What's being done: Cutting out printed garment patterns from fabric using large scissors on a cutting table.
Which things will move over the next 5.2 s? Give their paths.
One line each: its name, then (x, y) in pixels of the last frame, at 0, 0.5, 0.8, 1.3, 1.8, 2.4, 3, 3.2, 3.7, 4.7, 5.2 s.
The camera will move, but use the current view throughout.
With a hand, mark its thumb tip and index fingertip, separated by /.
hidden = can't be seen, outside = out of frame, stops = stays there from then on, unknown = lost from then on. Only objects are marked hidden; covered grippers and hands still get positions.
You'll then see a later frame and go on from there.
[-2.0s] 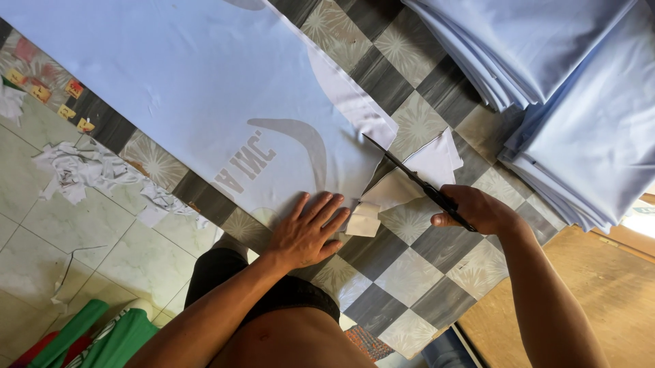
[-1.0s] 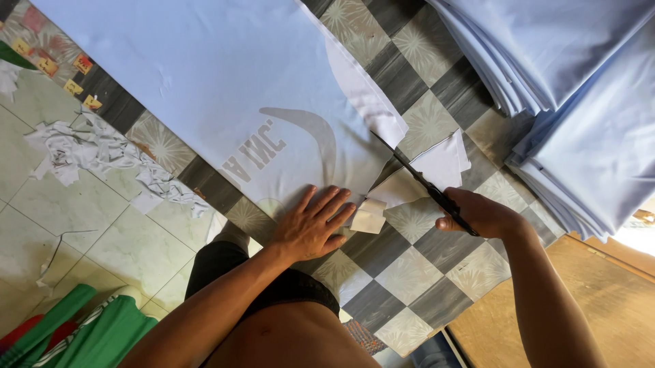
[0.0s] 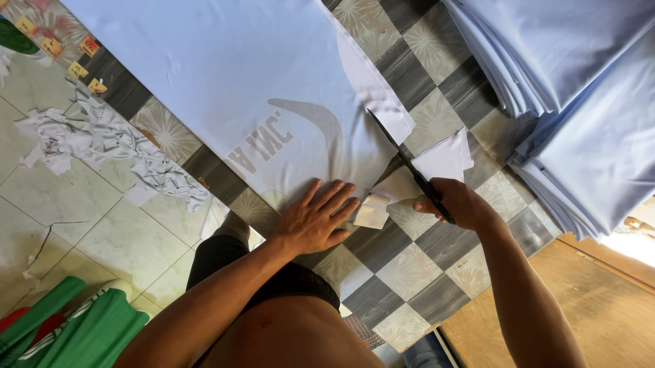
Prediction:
large black scissors: (412, 169) (405, 164) (398, 156) (391, 150) (380, 137) (367, 126) (352, 116) (345, 113) (337, 102) (365, 138) (404, 266)
light blue printed fabric panel: (241, 90) (241, 90) (241, 90) (241, 90) (241, 90) (241, 90) (241, 90) (241, 90) (170, 17) (156, 12) outside
curved pointed white fabric offcut: (377, 90) (377, 90) (377, 90) (377, 90) (377, 90) (377, 90) (377, 90) (377, 90) (377, 90) (377, 90) (444, 183)
triangular white fabric scrap: (442, 160) (442, 160) (442, 160) (442, 160) (442, 160) (442, 160) (442, 160) (442, 160) (442, 160) (442, 160) (440, 236)
left hand: (348, 230)/(360, 199) (348, 230)/(360, 199) (347, 230)/(359, 199) (346, 232)/(357, 200) (346, 232)/(356, 201) (345, 232)/(355, 201) (327, 248)/(341, 217) (305, 239)/(311, 205) (282, 233)/(286, 204) (277, 225)/(282, 197) (232, 139)/(227, 95)
right hand: (410, 207)/(429, 207) (400, 198)/(419, 200) (392, 191)/(413, 194) (381, 185)/(403, 190) (370, 170)/(389, 178) (356, 159)/(378, 167) (337, 143)/(357, 162) (330, 139)/(349, 159) (321, 118)/(335, 143) (346, 159)/(365, 184) (372, 277)/(378, 304)

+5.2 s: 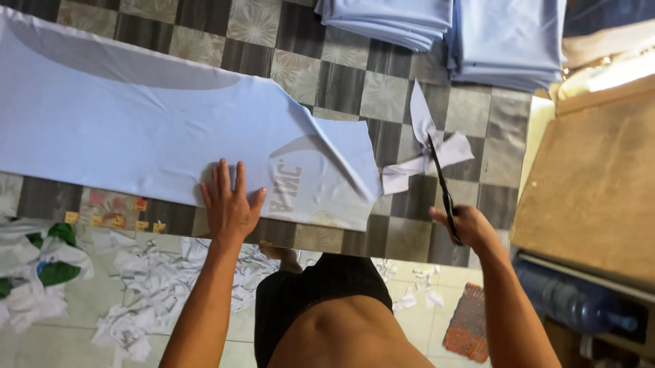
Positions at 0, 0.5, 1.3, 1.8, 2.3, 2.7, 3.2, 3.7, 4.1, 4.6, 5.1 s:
large black scissors: (444, 189) (383, 224) (362, 144) (351, 132) (339, 135) (339, 135) (341, 134) (340, 134) (339, 134) (332, 131) (330, 130)
light blue printed fabric panel: (174, 128) (135, 160) (152, 161) (167, 156) (176, 163) stops
curved pointed white fabric offcut: (422, 118) (445, 200) stops
triangular white fabric scrap: (450, 151) (409, 223) (439, 245) stops
left hand: (264, 192)/(242, 165) (264, 222)/(244, 193) (174, 191)/(135, 180) (177, 193)/(139, 189) (178, 193)/(139, 189) (177, 192)/(138, 188) (176, 192)/(138, 188) (177, 192)/(138, 188) (177, 193)/(139, 188) (177, 193)/(138, 188) (213, 172)/(175, 160)
right hand: (429, 214)/(451, 232) (379, 250)/(399, 264) (377, 176)/(393, 158) (369, 163)/(383, 139) (351, 163)/(368, 149) (351, 164)/(370, 144) (357, 163)/(375, 142) (352, 166)/(371, 147) (355, 162)/(376, 147) (348, 159)/(368, 146) (344, 159)/(364, 147)

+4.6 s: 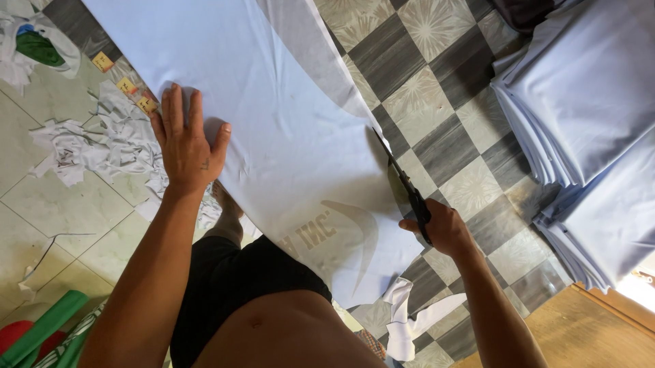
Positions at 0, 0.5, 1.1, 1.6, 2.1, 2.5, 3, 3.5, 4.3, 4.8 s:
large black scissors: (405, 183) (404, 179) (401, 171) (395, 165) (385, 154) (380, 144) (373, 128) (366, 116) (357, 107) (346, 92)
left hand: (228, 127)/(197, 93) (279, 139)/(255, 102) (280, 140)/(256, 106) (279, 141)/(254, 106) (281, 141)/(254, 105) (280, 143)/(254, 106) stops
right hand: (398, 222)/(423, 222) (395, 218)/(417, 217) (393, 210)/(415, 212) (389, 202)/(407, 207) (383, 190)/(402, 196) (378, 179)/(394, 188) (371, 164)/(383, 171) (362, 149)/(380, 158) (349, 141)/(371, 152) (341, 128)/(365, 141)

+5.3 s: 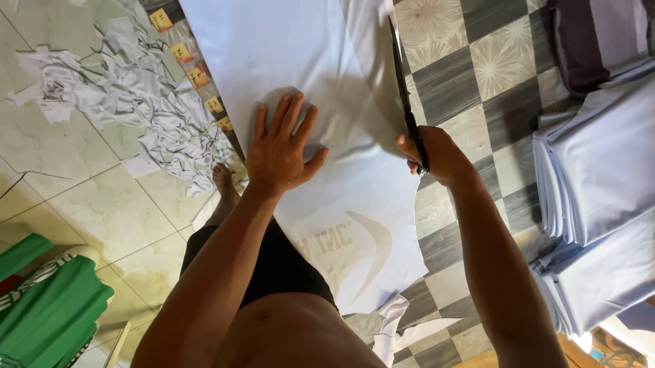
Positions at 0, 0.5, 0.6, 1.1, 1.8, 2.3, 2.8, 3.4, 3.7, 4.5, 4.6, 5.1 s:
large black scissors: (407, 105) (406, 92) (405, 89) (400, 76) (395, 52) (393, 35) (388, 19) outside outside outside outside outside
right hand: (394, 135)/(410, 152) (393, 117)/(408, 137) (390, 116)/(408, 135) (384, 103)/(404, 123) (376, 78)/(399, 99) (377, 59)/(398, 83) (367, 42)/(390, 66) (364, 10)/(381, 47) (359, 2)/(384, 41) outside outside outside

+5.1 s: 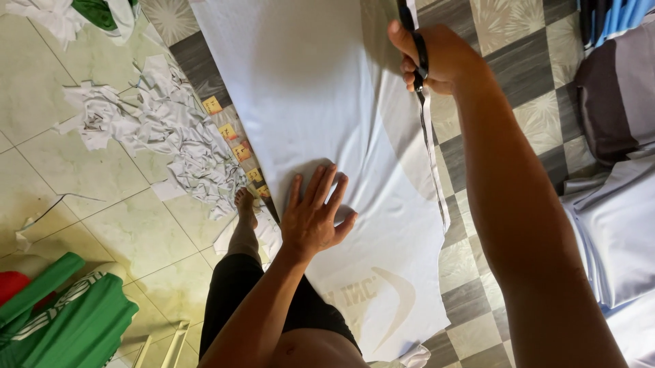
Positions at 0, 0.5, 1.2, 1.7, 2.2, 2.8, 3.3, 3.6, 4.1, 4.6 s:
large black scissors: (408, 22) (415, 19) (420, 20) (455, 25) (482, 149) outside (252, 366) (237, 307) (208, 275) (57, 47)
light blue printed fabric panel: (343, 158) (343, 158) (343, 158) (343, 158) (343, 158) (340, 142) (339, 172) stops
long thin white fabric strip: (433, 153) (433, 153) (433, 153) (433, 153) (438, 131) (468, 313) outside hidden hidden hidden
left hand: (353, 212)/(343, 177) (353, 210)/(344, 177) (353, 211)/(344, 177) (354, 211)/(345, 178) (355, 214)/(348, 180) (316, 194)/(314, 152) (196, 2)/outside outside outside outside
right hand: (387, 26)/(405, 62) (385, 1)/(407, 35) (391, 5)/(406, 12) outside/(441, 25) (452, 168)/(471, 199) outside (262, 351)/(236, 363) (248, 295)/(222, 302) (176, 264)/(174, 255) outside/(10, 62)

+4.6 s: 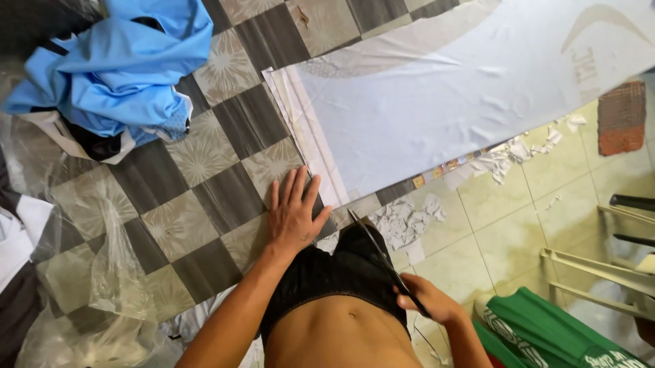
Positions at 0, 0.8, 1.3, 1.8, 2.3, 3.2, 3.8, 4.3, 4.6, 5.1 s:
large black scissors: (390, 268) (369, 238) (362, 225) (355, 213) (350, 204) (333, 160) (323, 140) (315, 122) (311, 114) (377, 137)
wide white fabric end strip: (305, 138) (305, 138) (305, 138) (305, 138) (305, 138) (305, 138) (305, 138) (305, 138) (303, 148) (318, 197)
left hand: (331, 205)/(318, 174) (331, 207)/(317, 176) (331, 207)/(317, 175) (331, 208)/(317, 175) (331, 208)/(316, 176) (330, 207)/(315, 173) (330, 205)/(313, 174) (331, 207)/(313, 175) (332, 216)/(317, 188) (351, 169)/(349, 142)
right hand: (398, 297)/(399, 294) (365, 266)/(373, 267) (356, 254)/(365, 257) (349, 241)/(361, 248) (341, 226)/(356, 235) (320, 182)/(340, 197) (310, 161)/(331, 178) (303, 139)/(324, 156) (301, 130)/(322, 147) (372, 163)/(383, 180)

